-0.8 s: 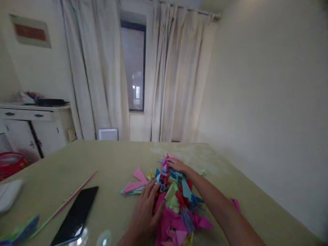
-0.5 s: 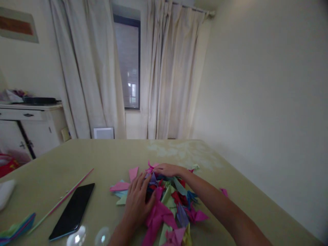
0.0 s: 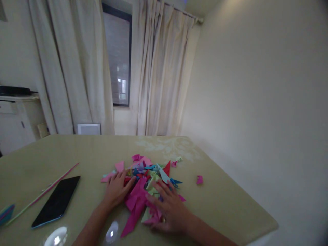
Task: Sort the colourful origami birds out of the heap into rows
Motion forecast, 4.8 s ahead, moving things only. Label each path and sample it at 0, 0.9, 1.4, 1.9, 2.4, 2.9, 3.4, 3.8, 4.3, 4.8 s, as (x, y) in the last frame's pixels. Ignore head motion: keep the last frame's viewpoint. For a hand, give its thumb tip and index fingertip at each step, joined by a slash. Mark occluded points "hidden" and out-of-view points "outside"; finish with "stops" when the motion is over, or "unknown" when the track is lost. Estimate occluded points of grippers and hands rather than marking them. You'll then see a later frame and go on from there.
heap of colourful origami: (146, 183) (146, 170) (147, 169) (147, 169) (147, 168) (148, 173) (148, 173) (143, 171) (141, 175) (142, 175)
large magenta origami bird: (136, 202) (146, 183) (135, 202) (135, 202) (135, 202) (135, 202) (140, 193) (129, 176) (142, 186) (140, 185)
left hand: (133, 177)/(130, 170) (146, 189)/(147, 182) (133, 171)/(128, 162) (129, 176)/(121, 160) (128, 170)/(124, 162) (127, 174)/(126, 164) (136, 196)/(139, 173) (129, 182)/(120, 169) (135, 192)/(138, 172) (126, 175)/(123, 167)
right hand: (153, 230)/(147, 197) (150, 182)/(150, 178) (173, 159)/(172, 160) (172, 161)/(171, 156) (172, 161)/(173, 155) (186, 161)/(186, 157) (167, 196)/(170, 171) (161, 171)/(163, 156) (134, 156)/(133, 156) (163, 172)/(159, 163)

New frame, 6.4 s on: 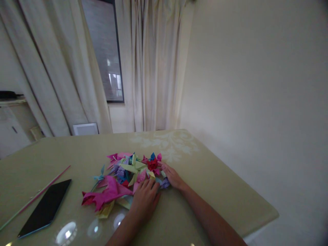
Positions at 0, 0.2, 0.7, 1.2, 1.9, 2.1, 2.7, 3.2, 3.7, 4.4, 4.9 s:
lilac origami crane: (165, 184) (165, 184) (165, 182) (161, 181) (155, 179) (155, 177) (158, 175) (159, 177) (158, 176) (176, 155) (175, 155)
small pale green origami: (163, 174) (164, 174) (164, 169) (164, 165) (162, 169) (162, 169) hidden hidden hidden (175, 168) (175, 168)
left hand: (156, 192)/(159, 186) (148, 185)/(152, 182) (163, 196)/(172, 179) (160, 196)/(167, 185) (154, 177)/(154, 175) (154, 176)/(152, 175) (154, 178)/(154, 176) (157, 180)/(156, 178) (157, 180)/(157, 179) (155, 172)/(159, 169) (163, 178)/(168, 177)
right hand: (162, 165)/(156, 162) (163, 164)/(160, 161) (165, 173)/(164, 170) (166, 169)/(165, 167) (163, 172)/(161, 173) (163, 168)/(161, 169) (157, 176)/(157, 176) (160, 171)/(163, 170) (159, 179)/(158, 181) (178, 154)/(177, 156) (176, 155)/(177, 157)

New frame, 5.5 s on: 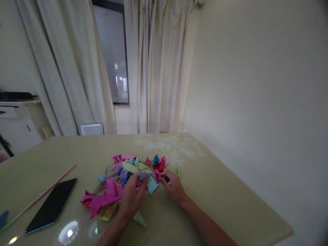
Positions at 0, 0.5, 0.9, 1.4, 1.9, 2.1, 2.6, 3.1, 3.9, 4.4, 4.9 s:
lilac origami crane: (143, 177) (130, 173) (125, 172) (124, 172) (123, 172) (123, 171) (125, 177) (121, 183) (114, 195) stops
small pale green origami: (177, 173) (177, 173) (176, 173) (178, 174) (181, 169) stops
small magenta origami: hidden hidden hidden hidden hidden hidden hidden hidden (158, 185) (164, 197) (187, 187)
small red origami: hidden hidden hidden hidden hidden hidden hidden (158, 174) (161, 180) (167, 173) (183, 173)
left hand: (148, 177)/(145, 180) (133, 173)/(132, 170) (128, 174)/(128, 172) (126, 174)/(124, 169) (124, 174)/(123, 167) (125, 174)/(124, 166) (128, 176)/(126, 175) unknown
right hand: (158, 177)/(158, 179) (168, 170)/(164, 168) (179, 171)/(173, 169) (177, 169)/(175, 171) (181, 166)/(179, 167) (181, 165)/(179, 168) (180, 164)/(179, 164) (156, 177)/(159, 166) (159, 183)/(156, 179) (168, 171)/(166, 169) (184, 176)/(179, 165)

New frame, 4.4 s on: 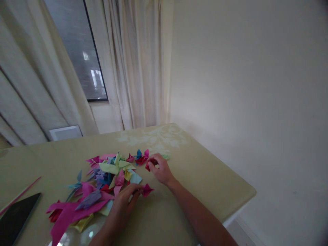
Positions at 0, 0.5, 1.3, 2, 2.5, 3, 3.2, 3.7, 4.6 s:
small pale green origami: (166, 156) (166, 156) (166, 156) (171, 158) (175, 159) (172, 163) (171, 162) (171, 164) (171, 166)
small magenta origami: (147, 190) (172, 175) (170, 170) (174, 170) (176, 170) (171, 172) (169, 172) (167, 173) (174, 173)
small red origami: (149, 165) (169, 162) (168, 163) hidden hidden hidden hidden hidden hidden
small red origami: (141, 161) (141, 161) (141, 161) (141, 161) (142, 161) (143, 161) (149, 167) (161, 171) (165, 175)
magenta origami crane: (146, 154) (146, 154) (146, 154) (146, 154) (146, 154) (147, 155) (151, 161) (155, 161) (165, 149)
left hand: (141, 191)/(144, 190) (165, 174)/(168, 175) (164, 171)/(166, 172) (169, 170)/(169, 165) (145, 169)/(150, 162) (140, 169)/(142, 166) (145, 173)/(148, 170) (157, 174)/(160, 172) (126, 174)/(130, 173)
right hand: (149, 164)/(147, 162) (168, 165)/(163, 156) (174, 162)/(169, 163) (169, 160)/(167, 159) (169, 162)/(172, 159) (169, 170)/(171, 163) (167, 167)/(170, 163) (165, 163)/(165, 159) (169, 148)/(167, 147)

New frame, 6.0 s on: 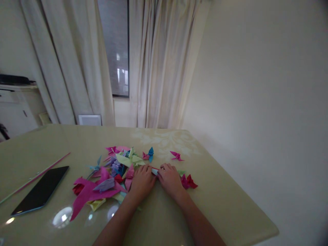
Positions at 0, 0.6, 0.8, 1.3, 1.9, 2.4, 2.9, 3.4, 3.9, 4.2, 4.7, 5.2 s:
red and light blue folded paper: (155, 171) (154, 171) (156, 161) (163, 163) (163, 171) (166, 171) (184, 181) (194, 207) (189, 205) stops
pale green folded paper: (124, 160) (124, 160) (124, 160) (124, 160) (124, 160) (124, 160) (130, 160) (135, 159) (139, 159) (138, 161) (131, 162) (134, 164)
left hand: (154, 176)/(154, 170) (149, 175)/(150, 172) (149, 166)/(152, 161) (164, 171)/(163, 174) (160, 178)/(162, 182) (164, 176)/(164, 180) (157, 176)/(159, 167) (143, 170)/(144, 166) (143, 171)/(149, 167) (144, 173)/(151, 166) (146, 172)/(150, 171) (150, 168)/(153, 168)
right hand: (158, 175)/(158, 174) (156, 177)/(155, 174) (159, 168)/(159, 159) (166, 164)/(166, 154) (161, 170)/(161, 161) (168, 165)/(170, 167) (186, 173)/(186, 176) (198, 194)/(197, 203) (197, 193)/(192, 196) (198, 193)/(193, 197) (195, 193)/(192, 194) (198, 193)/(196, 199)

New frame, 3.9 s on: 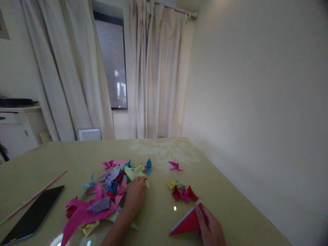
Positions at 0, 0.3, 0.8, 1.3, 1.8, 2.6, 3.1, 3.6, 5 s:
red and light blue folded paper: (190, 221) (189, 222) (187, 221) (188, 223) (191, 225) (187, 222) (186, 220) (181, 231) (181, 232)
pale green folded paper: (131, 174) (132, 175) (130, 176) (131, 178) (135, 182) (138, 188) (140, 189) (151, 198) (157, 189)
left hand: (140, 186)/(146, 180) (141, 187)/(149, 179) (143, 186)/(148, 185) (147, 182)/(150, 182) (148, 181)/(148, 186) (143, 183)/(143, 196) (145, 184)/(144, 198) (154, 195)/(158, 202) (150, 175)/(154, 174)
right hand: (196, 206)/(193, 210) (196, 207)/(193, 211) (194, 206)/(192, 209) (196, 207)/(196, 214) (200, 207)/(199, 219) (197, 206)/(198, 223) (196, 207)/(194, 215) (193, 217)/(201, 231) (161, 176)/(165, 176)

